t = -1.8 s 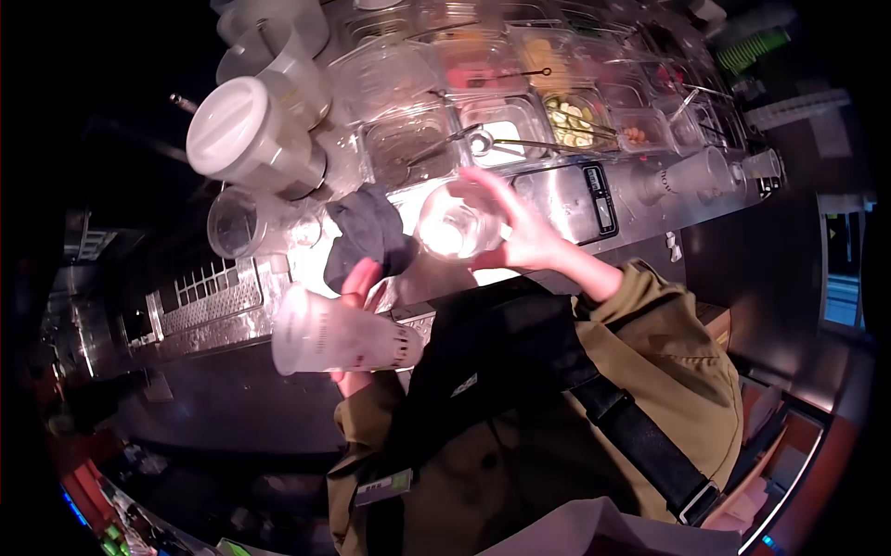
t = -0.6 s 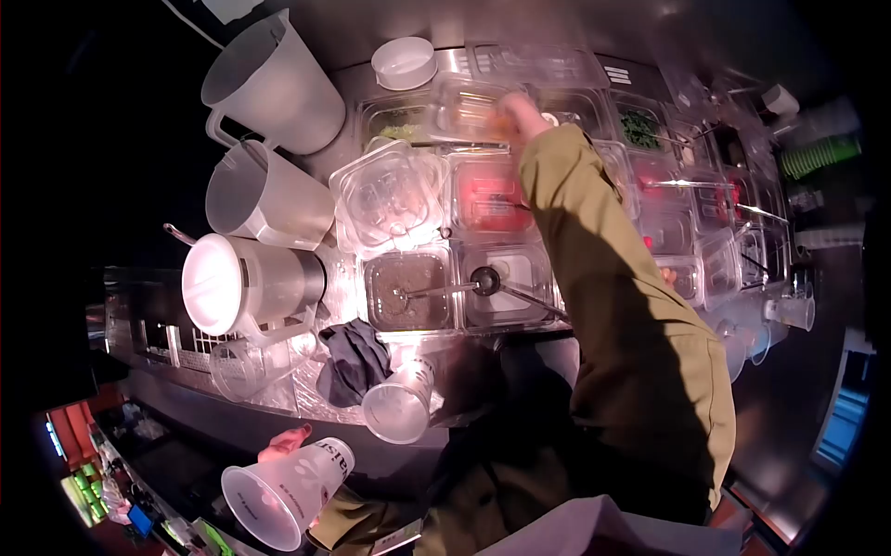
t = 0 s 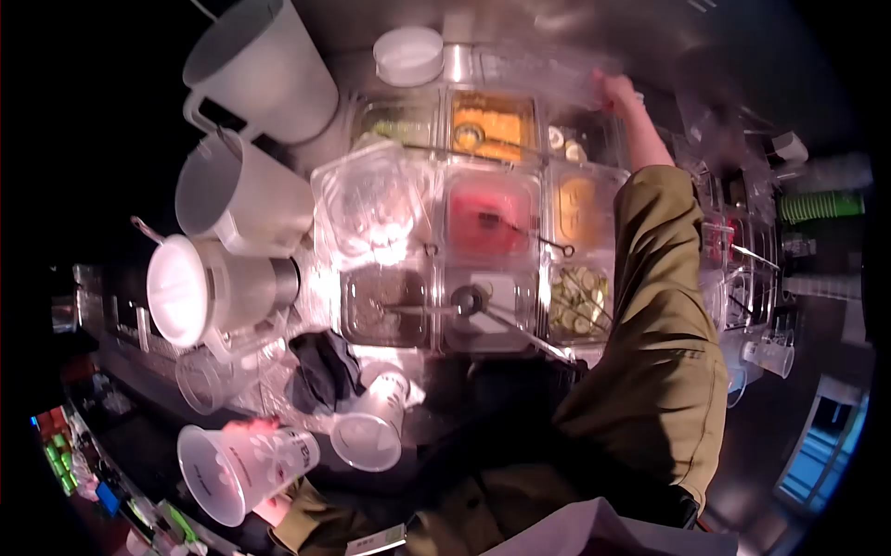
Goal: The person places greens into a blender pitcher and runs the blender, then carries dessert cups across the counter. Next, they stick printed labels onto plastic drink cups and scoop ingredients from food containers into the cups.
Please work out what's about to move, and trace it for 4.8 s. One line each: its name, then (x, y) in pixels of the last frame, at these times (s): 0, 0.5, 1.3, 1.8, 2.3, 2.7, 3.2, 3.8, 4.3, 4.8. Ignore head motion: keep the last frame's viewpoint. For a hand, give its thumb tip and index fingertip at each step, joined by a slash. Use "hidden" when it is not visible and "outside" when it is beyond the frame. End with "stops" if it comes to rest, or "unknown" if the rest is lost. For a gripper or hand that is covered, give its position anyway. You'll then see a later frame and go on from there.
clear printed plastic cup with label: (245, 467) (240, 434) (234, 455) (225, 489) (222, 482) (214, 473) (195, 343) (360, 184) (390, 179) (390, 169)
clear plastic container lid: (373, 202) (373, 202) (373, 202) (381, 209) (427, 141) (683, 114) (675, 116) stops
steel ladle for orange fruit: (490, 142) (490, 142) (490, 142) (490, 142) (490, 142) (490, 142) (490, 142) (490, 142) (517, 126) (512, 131)
left hand: (262, 504)/(243, 426) (246, 472)/(237, 399) (239, 501)/(227, 434) (252, 524)/(224, 458) (238, 475)/(215, 412) (233, 425)/(217, 374) (216, 390)/(211, 337) (383, 202)/(358, 175) (367, 155)/(401, 156) (410, 171)/(381, 133)
right hand: (597, 71)/(606, 79) (534, 248)/(531, 231) (364, 180)/(374, 134) (369, 184)/(384, 149) (473, 113)/(468, 116) (690, 128)/(688, 128) (567, 103)/(572, 100) (505, 78)/(514, 70) (546, 144)/(548, 141) (551, 154)/(551, 149)

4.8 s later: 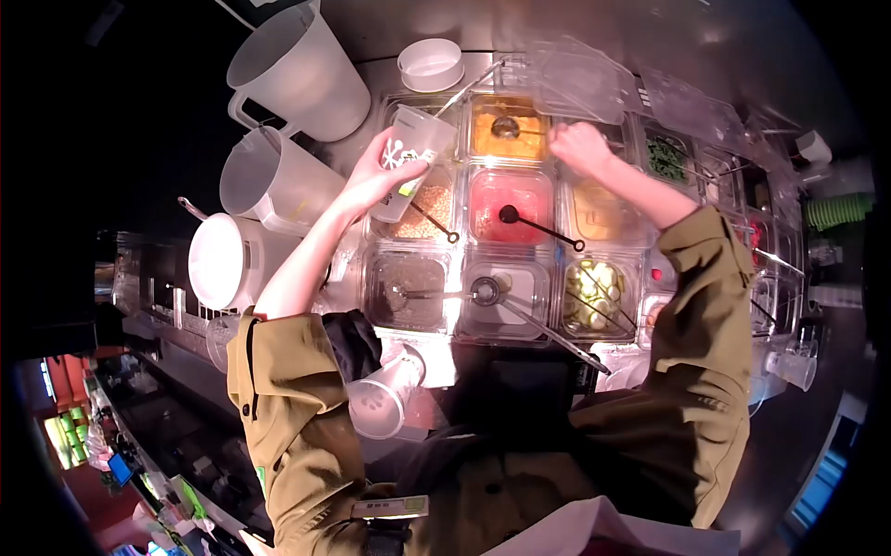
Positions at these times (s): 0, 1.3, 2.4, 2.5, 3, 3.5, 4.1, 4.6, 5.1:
clear printed plastic cup with label: (409, 161) (432, 138) (441, 129) (434, 136) (406, 166) (424, 179) (406, 197) (309, 240) (284, 228)
steel ladle for orange fruit: (529, 131) (533, 143) (549, 131) (542, 149) (534, 160) stops
small black measuring spoon: (539, 228) (539, 228) (539, 228) (539, 228) (501, 201) (521, 214) (538, 186) (525, 221) (525, 221)
left hand: (425, 162)/(403, 131) (433, 167)/(413, 119) (455, 149)/(430, 106) (447, 157)/(424, 112) (419, 187)/(395, 134) (420, 207)/(411, 149) (419, 225)/(399, 166) (337, 275)/(291, 225) (321, 254)/(277, 215)
right hand: (563, 150)/(563, 146) (572, 150)/(578, 163) (590, 151)/(592, 148) (579, 162)/(586, 161) (509, 214)/(512, 215) (537, 224)/(532, 223) (567, 206)/(563, 203) (264, 163)/(261, 162) (257, 147)/(264, 143)

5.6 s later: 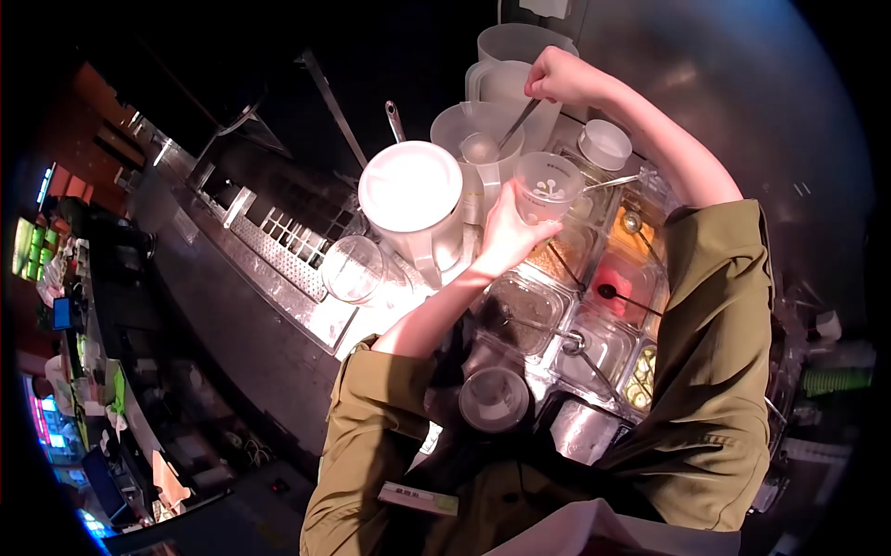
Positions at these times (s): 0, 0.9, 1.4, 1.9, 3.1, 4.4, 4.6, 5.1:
clear printed plastic cup with label: (546, 192) (524, 185) (529, 189) (344, 398) (381, 356) stops
steel ladle for clear jelly: (510, 131) (581, 207) (557, 127) hidden hidden hidden hidden hidden
clear square container of white liquid: (596, 350) (596, 350) (596, 350) (596, 350) (595, 359) (612, 364) (616, 367) (620, 365)
long steel ladle for white liquid: (596, 368) (596, 368) (596, 368) (596, 368) (623, 361) (622, 405) (626, 407) (651, 398)
left hand: (559, 226)/(522, 182) (544, 202)/(508, 172) (542, 219)/(508, 180) (378, 422)/(328, 385) (595, 342)/(601, 330) (628, 330)/(638, 315) (644, 338)/(649, 323) (665, 337)/(667, 323)
right hand: (536, 94)/(534, 95) (650, 217)/(629, 192) (629, 154)/(624, 151) (608, 227)/(610, 221) (636, 362)/(629, 353) (634, 433)/(636, 423) (638, 436)/(640, 426) (681, 420)/(671, 412)

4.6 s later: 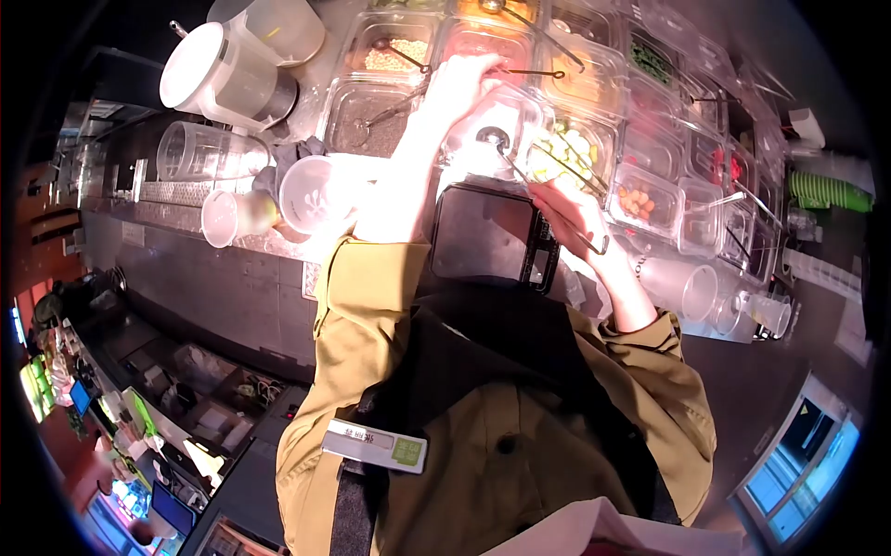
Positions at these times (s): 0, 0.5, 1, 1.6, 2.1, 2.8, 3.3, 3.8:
clear square container of white liquid: (493, 132) (491, 128) (248, 176) (159, 287) (156, 285) (414, 83) (489, 97) (496, 100)
long steel ladle for white liquid: (526, 178) (558, 169) (274, 166) (177, 235) (175, 218) (513, 230) (532, 202) (556, 157)
left hand: (499, 81)/(501, 62) (524, 68)/(520, 53) (88, 152)/(98, 116) (114, 295)/(111, 289) (110, 289)/(106, 284) outside (506, 19)/(501, 0) (509, 34)/(504, 16)
right hand: (541, 205)/(537, 190) (607, 179)/(591, 172) (557, 39)/(489, 36) (219, 183)/(217, 185) (228, 142)/(227, 147) (617, 220)/(603, 193) (548, 224)/(542, 204) (575, 198)/(567, 181)

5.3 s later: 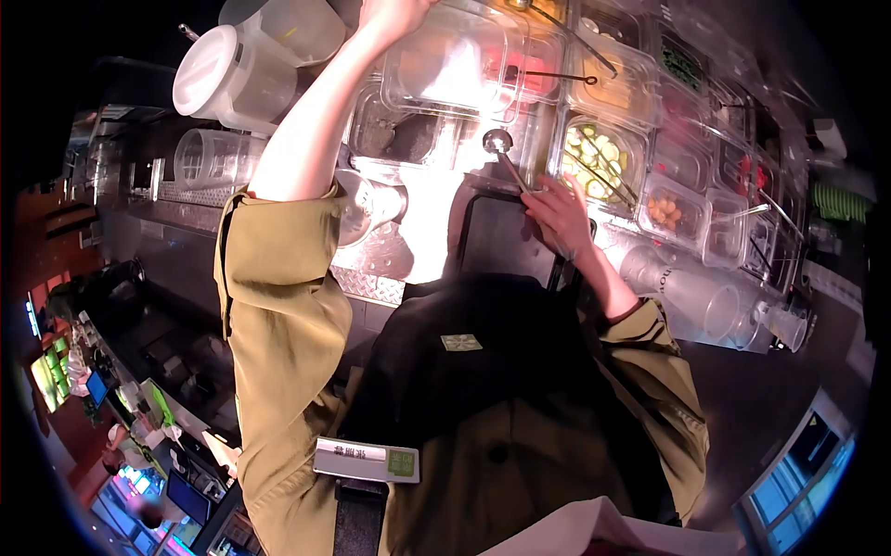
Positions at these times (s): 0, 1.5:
clear square container of white liquid: (448, 63) (487, 87)
long steel ladle for white liquid: (518, 175) (568, 147)
left hand: outside (520, 41)/(558, 21)
right hand: (533, 210)/(530, 196) (654, 175)/(636, 163)

